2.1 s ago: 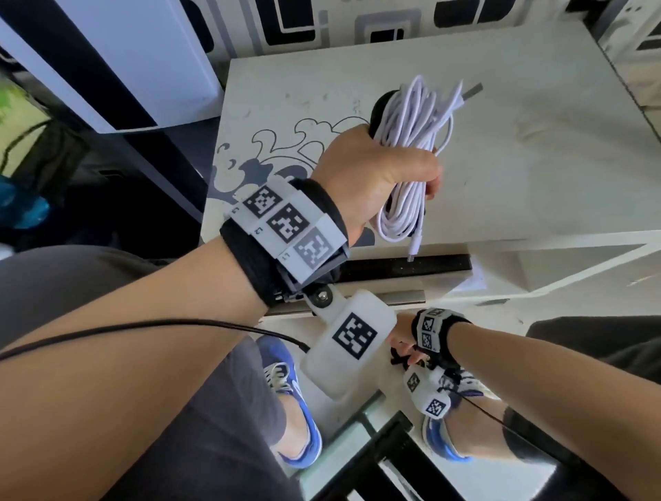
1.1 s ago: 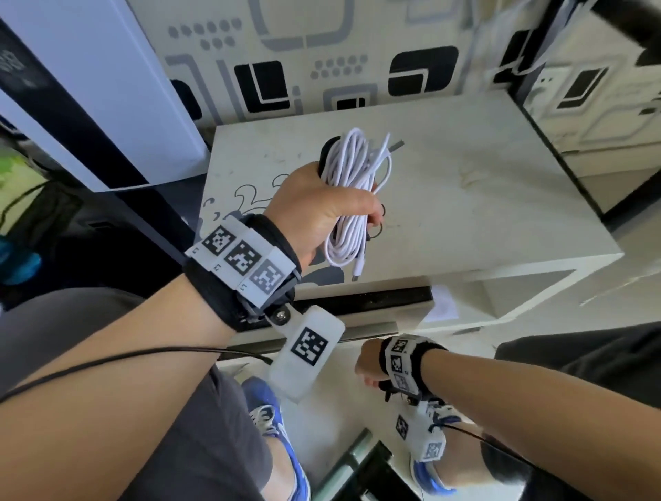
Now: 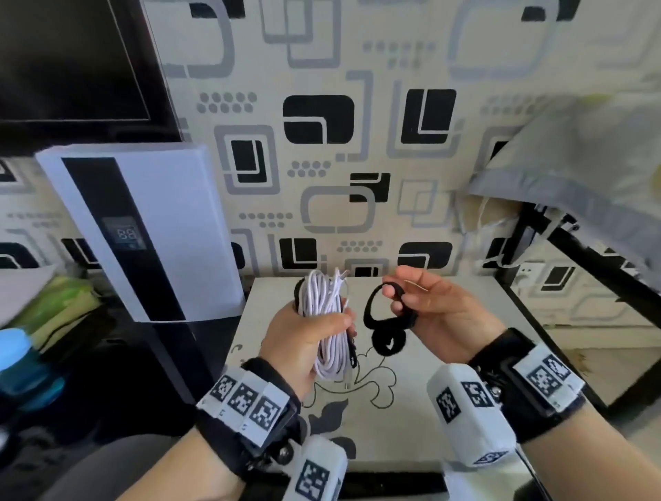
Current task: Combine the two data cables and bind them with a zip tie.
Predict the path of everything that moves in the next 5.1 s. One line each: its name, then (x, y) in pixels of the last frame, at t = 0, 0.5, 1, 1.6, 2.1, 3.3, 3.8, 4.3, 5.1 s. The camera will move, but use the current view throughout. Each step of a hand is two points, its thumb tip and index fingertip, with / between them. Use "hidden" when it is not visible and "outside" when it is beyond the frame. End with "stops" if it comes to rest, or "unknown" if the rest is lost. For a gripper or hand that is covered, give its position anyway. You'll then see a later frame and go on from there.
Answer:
bundle of coiled white and black data cables: (325, 322) (349, 328) (343, 330) (285, 305) (287, 309) (323, 327) (329, 333) (347, 352) (348, 369)
black hook-and-loop tie strap: (390, 322) (385, 329) (370, 346) (358, 306) (374, 319) (411, 363) (411, 354) (381, 385) (377, 391)
left hand: (349, 322)/(348, 306) (380, 325)/(368, 295) (359, 334)/(358, 316) (307, 293)/(297, 291) (303, 298)/(299, 298) (346, 323)/(342, 317) (352, 333)/(343, 329) (346, 350)/(346, 346) (369, 390)/(376, 361)
right hand: (402, 303)/(398, 276) (387, 322)/(380, 289) (363, 323)/(367, 328) (414, 302)/(420, 306) (415, 300)/(439, 307) (376, 326)/(383, 345) (386, 315)/(380, 326) (346, 362)/(361, 386) (349, 356)/(375, 396)

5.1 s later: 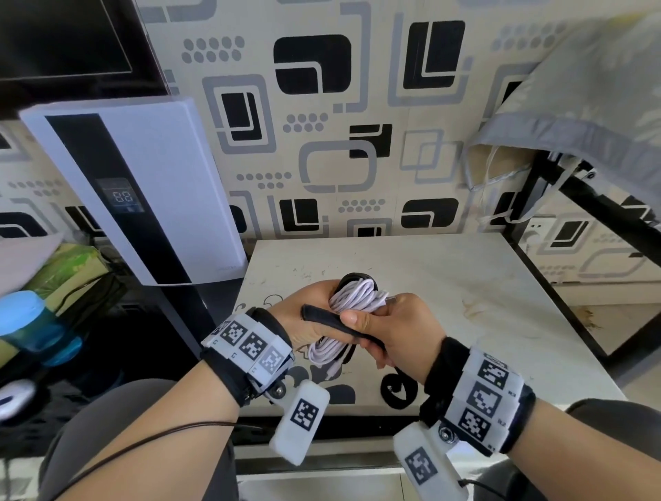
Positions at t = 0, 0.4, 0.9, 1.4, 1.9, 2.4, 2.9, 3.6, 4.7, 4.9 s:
bundle of coiled white and black data cables: (345, 320) (357, 308) (350, 300) (356, 328) (361, 376) (352, 360) (333, 353) (341, 322) (324, 287) (340, 316)
black hook-and-loop tie strap: (372, 339) (383, 336) (371, 310) (366, 338) (358, 358) (356, 333) (345, 322) (344, 301) (342, 300) (342, 320)
left hand: (365, 340)/(372, 312) (386, 325)/(375, 292) (365, 277)/(366, 287) (374, 312)/(382, 301) (383, 381)/(379, 351) (375, 352)/(356, 342) (365, 338)/(342, 335) (354, 298)/(358, 293) (314, 256)/(336, 260) (338, 295)/(351, 286)
right hand: (344, 307)/(369, 343) (353, 295)/(373, 332) (365, 298)/(367, 320) (384, 329)/(411, 335) (368, 318)/(378, 332) (364, 308)/(383, 329) (347, 310)/(349, 327) (353, 286)/(373, 310) (363, 322)/(389, 348) (372, 330)/(398, 343)

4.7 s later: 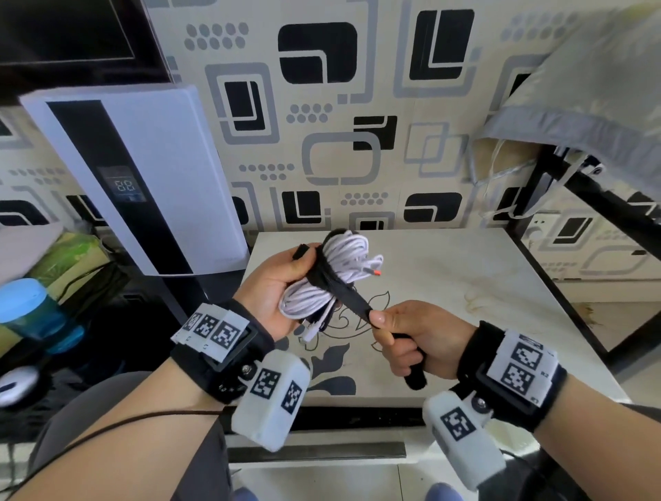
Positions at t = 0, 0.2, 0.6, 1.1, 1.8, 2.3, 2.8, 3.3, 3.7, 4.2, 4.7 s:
bundle of coiled white and black data cables: (327, 279) (343, 307) (354, 342) (351, 327) (327, 286) (337, 290) (355, 343) (358, 353) (352, 341) (357, 324) (361, 305)
black hook-and-loop tie strap: (345, 291) (344, 312) (353, 332) (357, 312) (335, 282) (343, 292) (357, 335) (363, 340) (360, 328) (360, 313) (357, 302)
left hand: (318, 247)/(339, 251) (342, 287)/(355, 278) (358, 321)/(375, 309) (367, 307)/(348, 313) (318, 265)/(325, 271) (334, 266)/(349, 261) (363, 329)/(361, 303) (367, 349)/(361, 325) (368, 332)/(354, 307) (376, 324)/(364, 305) (363, 314)/(360, 293)
right hand: (366, 314)/(391, 340) (374, 323)/(400, 336) (381, 296)/(391, 306) (374, 286)/(371, 305) (359, 299)/(376, 331) (362, 326)/(372, 345) (369, 311)/(379, 318) (377, 290)/(371, 301) (366, 300)/(364, 309) (374, 296)/(372, 300) (365, 308)/(387, 299)

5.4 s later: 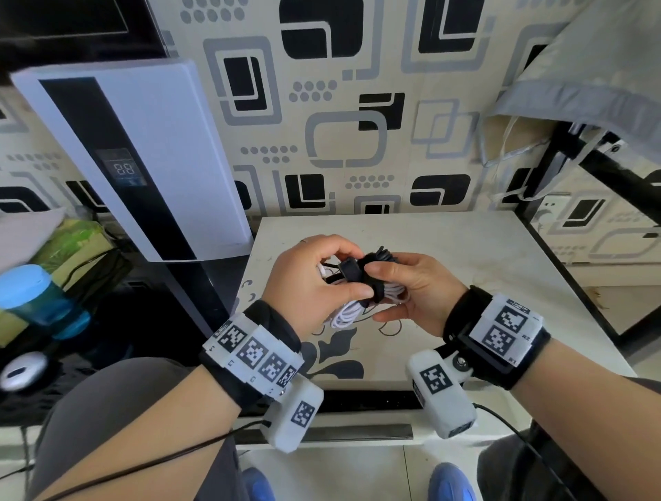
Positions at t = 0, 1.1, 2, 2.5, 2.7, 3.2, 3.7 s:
bundle of coiled white and black data cables: (362, 288) (362, 288) (361, 297) (385, 237) (386, 231) (367, 220) (372, 236)
black hook-and-loop tie strap: (362, 277) (364, 284) (366, 289) (402, 234) (396, 227) (374, 217) (380, 232)
left hand: (371, 287)/(366, 255) (358, 256)/(348, 266) (363, 257)/(368, 278) (371, 248)/(349, 204) (371, 247)/(355, 213) (343, 203)/(343, 213) (344, 208)/(345, 221)
right hand: (365, 267)/(357, 269) (360, 278)/(361, 267) (353, 294)/(357, 278) (397, 209)/(390, 223) (402, 203)/(380, 221) (396, 224)/(386, 217) (406, 236)/(402, 238)

